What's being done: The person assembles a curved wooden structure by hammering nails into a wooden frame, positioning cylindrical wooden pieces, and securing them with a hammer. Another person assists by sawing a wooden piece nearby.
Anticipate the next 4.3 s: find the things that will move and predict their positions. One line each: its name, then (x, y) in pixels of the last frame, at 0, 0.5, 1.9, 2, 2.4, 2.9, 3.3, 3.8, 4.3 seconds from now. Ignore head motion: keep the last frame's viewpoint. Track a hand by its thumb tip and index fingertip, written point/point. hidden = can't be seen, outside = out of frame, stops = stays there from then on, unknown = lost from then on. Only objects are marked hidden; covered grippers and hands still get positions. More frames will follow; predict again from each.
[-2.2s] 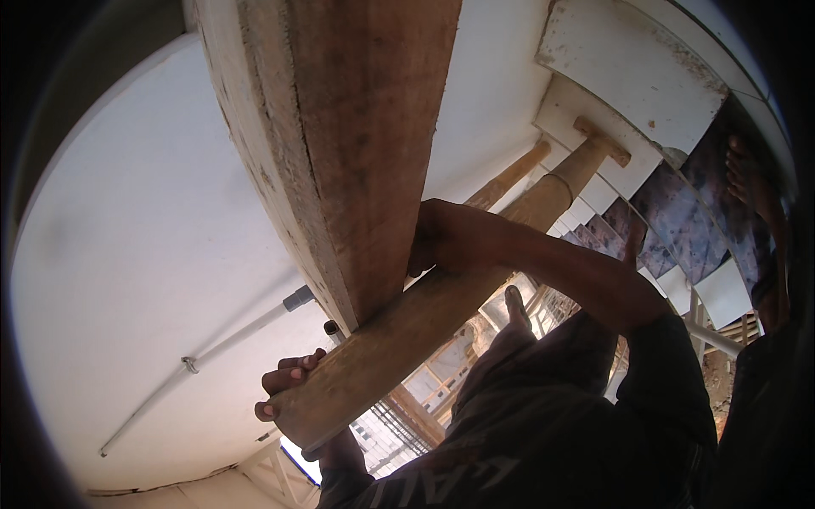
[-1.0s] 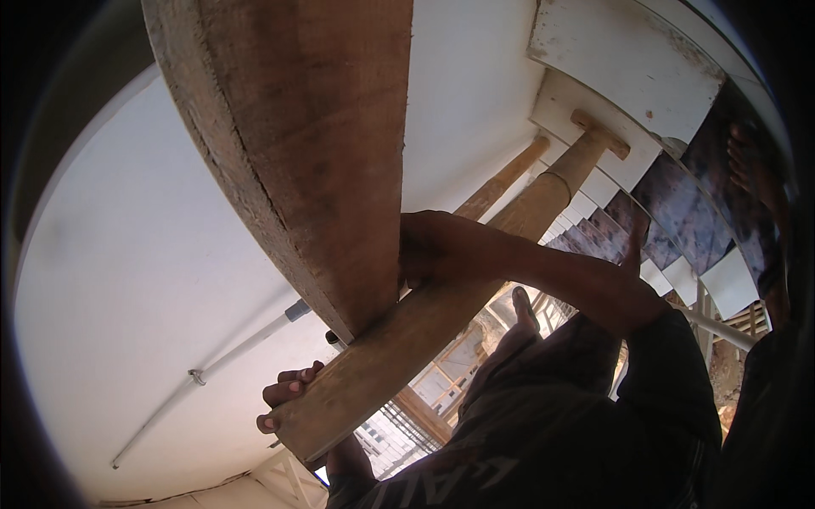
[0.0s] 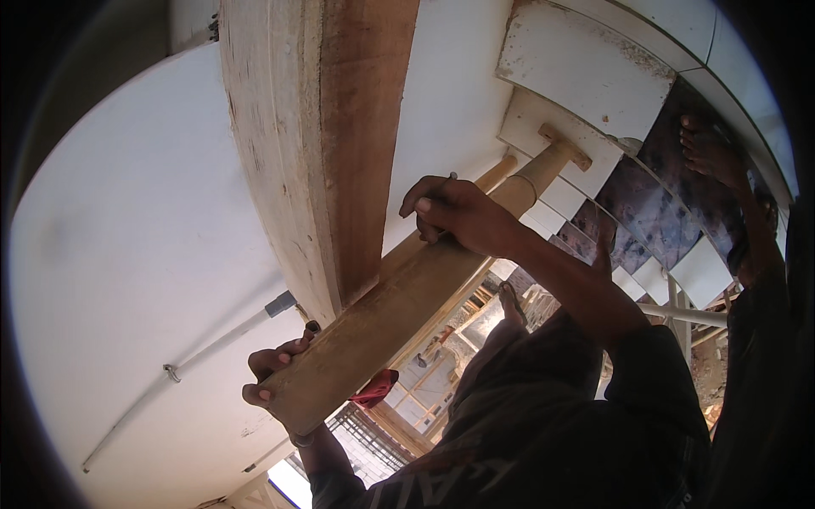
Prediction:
thick bamboo pole with wooden end block: (427, 282) (448, 323) (323, 384) (317, 379) (334, 352) (356, 345) (356, 352) (444, 280) (417, 308)
long metal nail: (452, 177) (443, 262) (153, 502) (142, 505) (132, 483) (170, 485) (189, 463) hidden hidden
left hand: (289, 388)/(277, 386) (370, 452)/(313, 408) (420, 388)/(328, 281) (424, 386)/(333, 275) (450, 359)/(372, 237) (456, 342)/(389, 231) (440, 360)/(387, 248) (291, 482)/(197, 396) (335, 408)/(289, 417)
right hand: (406, 222)/(396, 214) (479, 327)/(442, 281) (227, 412)/(180, 435) (219, 412)/(166, 438) (214, 401)/(157, 403) (239, 395)/(200, 404) (264, 385)/(211, 398) (458, 308)/(437, 255) (466, 253)/(474, 190)

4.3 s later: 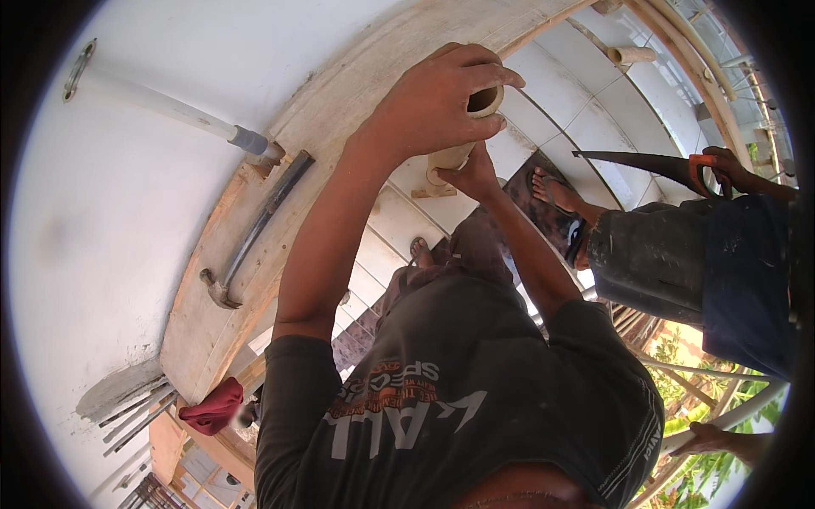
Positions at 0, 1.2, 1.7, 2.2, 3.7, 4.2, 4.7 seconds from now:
thick bamboo pole with wooden end block: (451, 153) (430, 148) (447, 143) (398, 182) (426, 159) stops
long metal nail: hidden (442, 108) (429, 110) (414, 113) (426, 117) (401, 124) (419, 107)
right hand: (434, 173)/(458, 133) (455, 162)/(429, 118) (440, 134)/(427, 114) (422, 119)/(411, 116) (432, 115)/(415, 118) (410, 121)/(389, 127) (430, 109)/(409, 110)

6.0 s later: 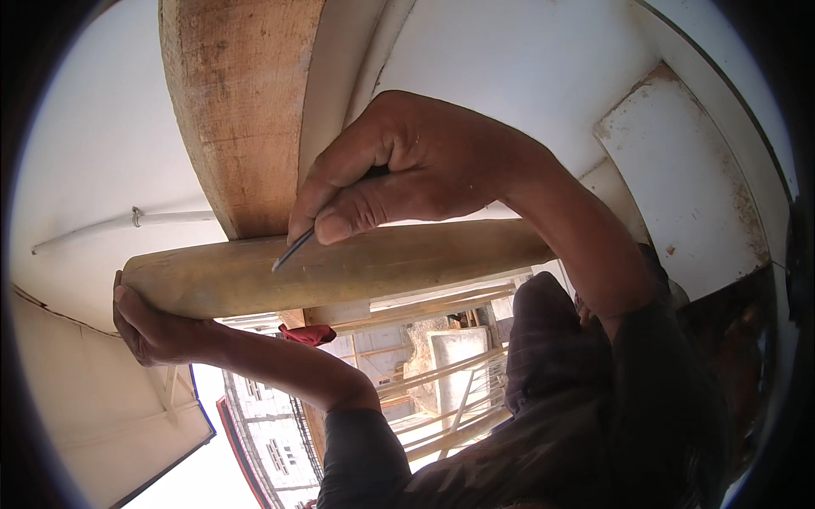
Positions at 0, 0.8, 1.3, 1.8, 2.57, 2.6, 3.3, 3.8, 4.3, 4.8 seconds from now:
thick bamboo pole with wooden end block: (401, 258) (390, 330) (393, 316) (341, 267) (355, 56) (385, 22) hidden hidden outside outside
long metal nail: (294, 248) (422, 268) (423, 260) (357, 240) hidden hidden hidden hidden hidden hidden
left hand: (113, 298)/(122, 271) (212, 387)/(214, 365) (242, 367)/(232, 348) (307, 331)/(308, 279) (523, 316)/(496, 219) (537, 314)/(509, 214) (612, 318)/(649, 115) (328, 280)/(375, 99) (309, 185)/(378, 91) (288, 208)/(359, 95)
right hand: (333, 204)/(318, 203) (434, 297)/(414, 272) (443, 329)/(423, 275) (345, 319)/(355, 252) unknown

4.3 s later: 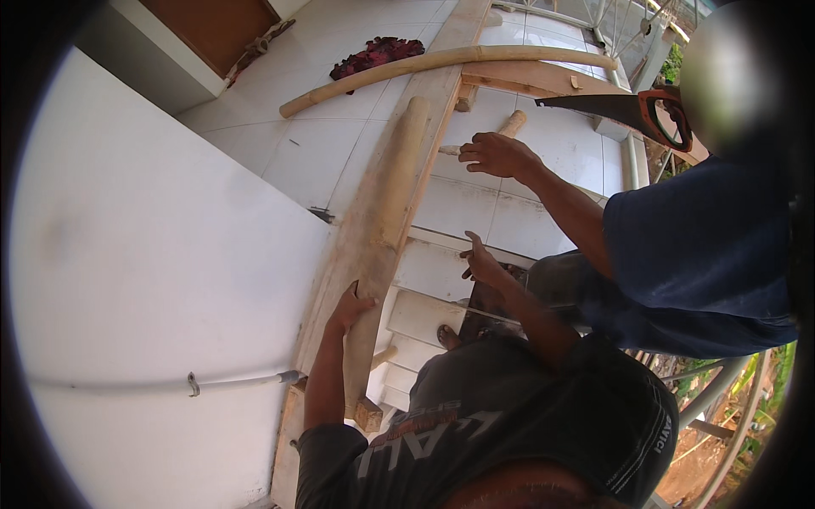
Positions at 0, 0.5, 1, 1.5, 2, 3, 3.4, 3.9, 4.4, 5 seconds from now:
thick bamboo pole with wooden end block: (385, 242) (383, 245) (385, 246) (382, 240) (379, 243) (378, 240) (373, 242) (369, 241) (365, 243) (365, 247)
long metal nail: hidden hidden hidden (458, 287) hidden hidden hidden hidden (477, 217) (403, 144)
left hand: (378, 302)/(366, 281) (378, 307)/(369, 281) (381, 309)/(368, 284) (374, 308)/(368, 285) (360, 304)/(352, 283) (368, 300)/(350, 276) (361, 299)/(345, 277) (357, 297)/(342, 275) (350, 298)/(336, 277) (352, 308)/(337, 285)
right hand: (467, 257)/(464, 235) (420, 146)/(420, 146) (422, 168)/(422, 167) (463, 292)/(458, 287) (500, 301)/(497, 294) (491, 293)/(490, 289) (496, 310)/(495, 306) (511, 311)/(506, 306) (481, 227)/(476, 221) (372, 162)/(366, 155)

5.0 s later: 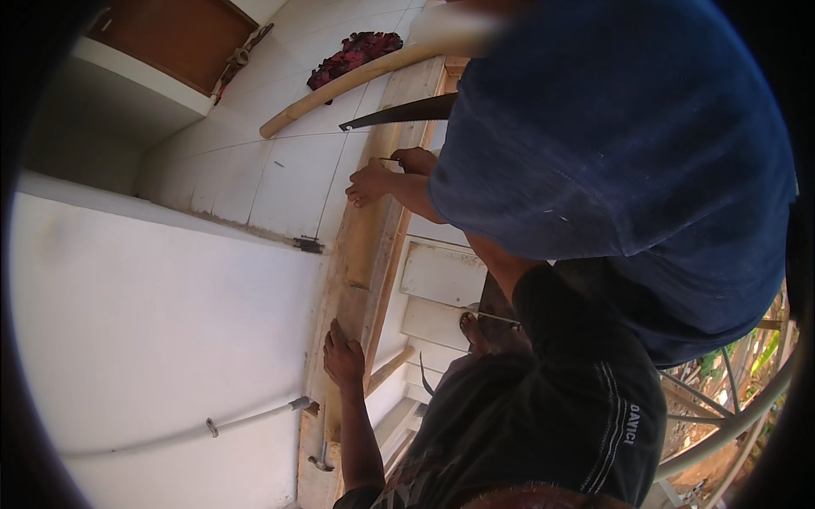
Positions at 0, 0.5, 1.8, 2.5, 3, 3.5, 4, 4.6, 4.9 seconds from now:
thick bamboo pole with wooden end block: (357, 277) (358, 279) (353, 287) (349, 291) (355, 287) (355, 287) (351, 287) (341, 270) (344, 263)
long metal nail: (386, 159) (430, 230) hidden hidden hidden hidden hidden hidden hidden
left hand: (349, 341)/(332, 320) (350, 340)/(333, 318) (366, 323)/(334, 306) (367, 321)/(338, 305) (367, 323)/(337, 307) (366, 323)/(337, 308) (358, 324)/(327, 310) (347, 317)/(319, 304) (346, 317)/(319, 304)
right hand: (354, 185)/(348, 177) (435, 259)/(429, 247) (556, 333)/(553, 325) (560, 328)/(553, 319) (559, 336)/(554, 325) (564, 333)/(558, 323) (560, 338)/(554, 333) (554, 330)/(551, 328) (550, 333)/(547, 332)

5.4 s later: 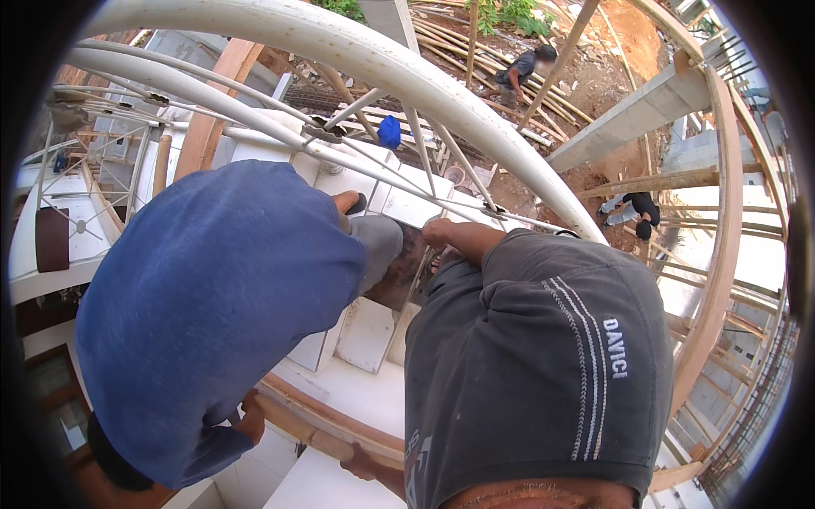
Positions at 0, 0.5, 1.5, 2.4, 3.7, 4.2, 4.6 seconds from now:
thick bamboo pole with wooden end block: (309, 434) (315, 433) (327, 431) stops
left hand: (355, 443)/(341, 460) (360, 443)/(346, 459) (363, 433)/(353, 452) stops
right hand: (438, 243)/(436, 243) (441, 243)/(438, 243) (430, 227)/(427, 230) (425, 231)/(425, 230) (435, 219)/(426, 220) (426, 218)/(420, 217) (427, 229)/(423, 227)

